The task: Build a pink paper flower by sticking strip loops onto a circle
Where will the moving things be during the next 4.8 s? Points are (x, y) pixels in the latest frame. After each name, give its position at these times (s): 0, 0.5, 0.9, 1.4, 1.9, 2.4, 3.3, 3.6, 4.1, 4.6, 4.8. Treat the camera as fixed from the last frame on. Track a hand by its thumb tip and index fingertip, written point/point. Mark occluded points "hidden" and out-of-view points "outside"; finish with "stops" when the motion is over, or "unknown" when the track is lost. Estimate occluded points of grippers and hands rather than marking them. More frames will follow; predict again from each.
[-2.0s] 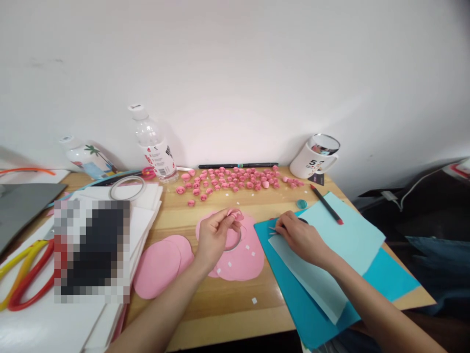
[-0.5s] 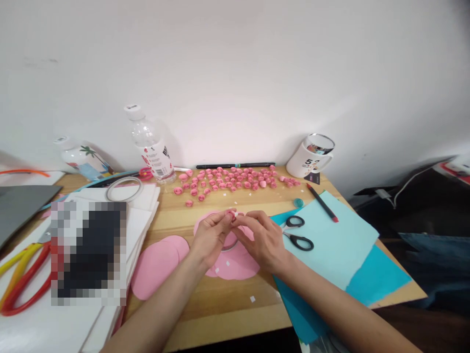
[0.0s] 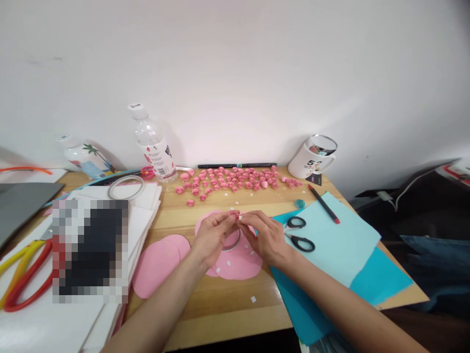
small rolled pink paper flower: (236, 216) (240, 220) (241, 216) (244, 218) (242, 219) stops
left hand: (239, 217)/(241, 217) (242, 220)/(244, 218) (240, 219)/(243, 215) (240, 220)/(245, 214) (241, 220)/(244, 216) (240, 220)/(244, 215) (244, 223)/(250, 220) stops
right hand: (244, 228)/(239, 221) (250, 223)/(249, 216) (252, 218)/(254, 210) (249, 217)/(252, 226) (248, 218)/(249, 225) (248, 217)/(250, 226) (247, 223)/(252, 223) (247, 226)/(252, 222) (248, 221)/(250, 223) (247, 223)/(244, 221) (248, 224)/(243, 223)

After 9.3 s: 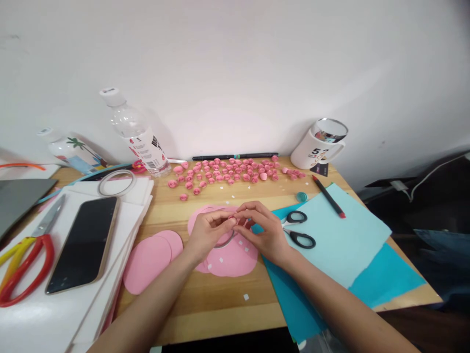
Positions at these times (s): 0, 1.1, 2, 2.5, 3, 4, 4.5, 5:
small rolled pink paper flower: (236, 221) (235, 218) (233, 218) (234, 219) (237, 220) (259, 186) (261, 183) (268, 179)
left hand: (238, 222)/(240, 218) (235, 220)/(239, 216) (237, 221)/(237, 217) (238, 221)/(236, 217) (239, 224)/(230, 207) (235, 223)/(231, 209) (233, 222)/(232, 211) (232, 222)/(235, 213)
right hand: (238, 227)/(234, 220) (239, 221)/(235, 215) (246, 219)/(235, 221) (240, 226)/(232, 223) (239, 224)/(236, 207) (257, 189)/(260, 183) (260, 182)/(262, 181) (263, 181)/(266, 182)

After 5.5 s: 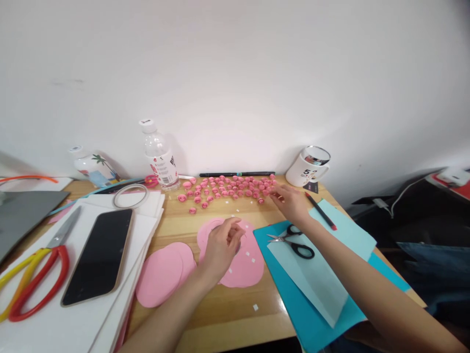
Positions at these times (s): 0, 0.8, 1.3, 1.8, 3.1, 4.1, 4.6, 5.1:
small rolled pink paper flower: (271, 195) (262, 199) (240, 222) (235, 221) (234, 220) (250, 198) (242, 197) (241, 196)
left hand: (242, 231)/(243, 224) (231, 222)/(234, 221) (239, 222)/(242, 223) (237, 220)/(243, 217) (235, 223)/(237, 217) (236, 223)/(236, 214) (234, 225)/(237, 215) (233, 226)/(235, 214)
right hand: (271, 195)/(269, 196) (264, 201)/(260, 202) (245, 226)/(240, 224) (243, 222)/(236, 221) (239, 227)/(232, 222) (251, 201)/(249, 198) (244, 200)/(244, 197) (247, 200)/(240, 195)

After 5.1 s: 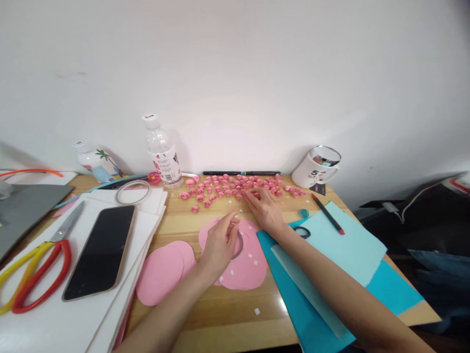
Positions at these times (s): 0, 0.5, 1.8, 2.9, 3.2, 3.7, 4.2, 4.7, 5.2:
spiral-cut pink paper circle: hidden hidden (240, 231) (238, 220) (242, 222) (258, 199) (237, 232) (242, 232) (245, 250)
left hand: (236, 226)/(239, 214) (233, 225)/(236, 213) (232, 223)/(232, 213) (232, 215)/(230, 203) (237, 216)/(232, 203) (228, 209)/(235, 214) (239, 219)/(235, 208) (241, 220)/(241, 215) (246, 227)/(244, 229)
right hand: (251, 200)/(243, 194) (254, 204)/(247, 201) (253, 229)/(250, 225) (263, 212)/(251, 205) (257, 231)/(244, 213) (267, 212)/(261, 215) (250, 233)/(247, 234) (255, 219)/(250, 224) (249, 226)/(251, 236)

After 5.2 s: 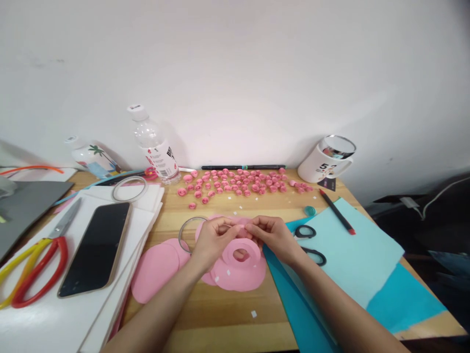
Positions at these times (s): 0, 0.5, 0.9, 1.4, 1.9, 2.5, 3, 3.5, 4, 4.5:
right hand: (246, 227)/(249, 236) (247, 228)/(244, 233) (247, 234)/(243, 231) (246, 233)/(243, 233) (247, 230)/(243, 229) (247, 231)/(242, 231) (247, 229)/(243, 233) (247, 230)/(245, 233) (249, 228)/(245, 220) (249, 226)/(248, 219)

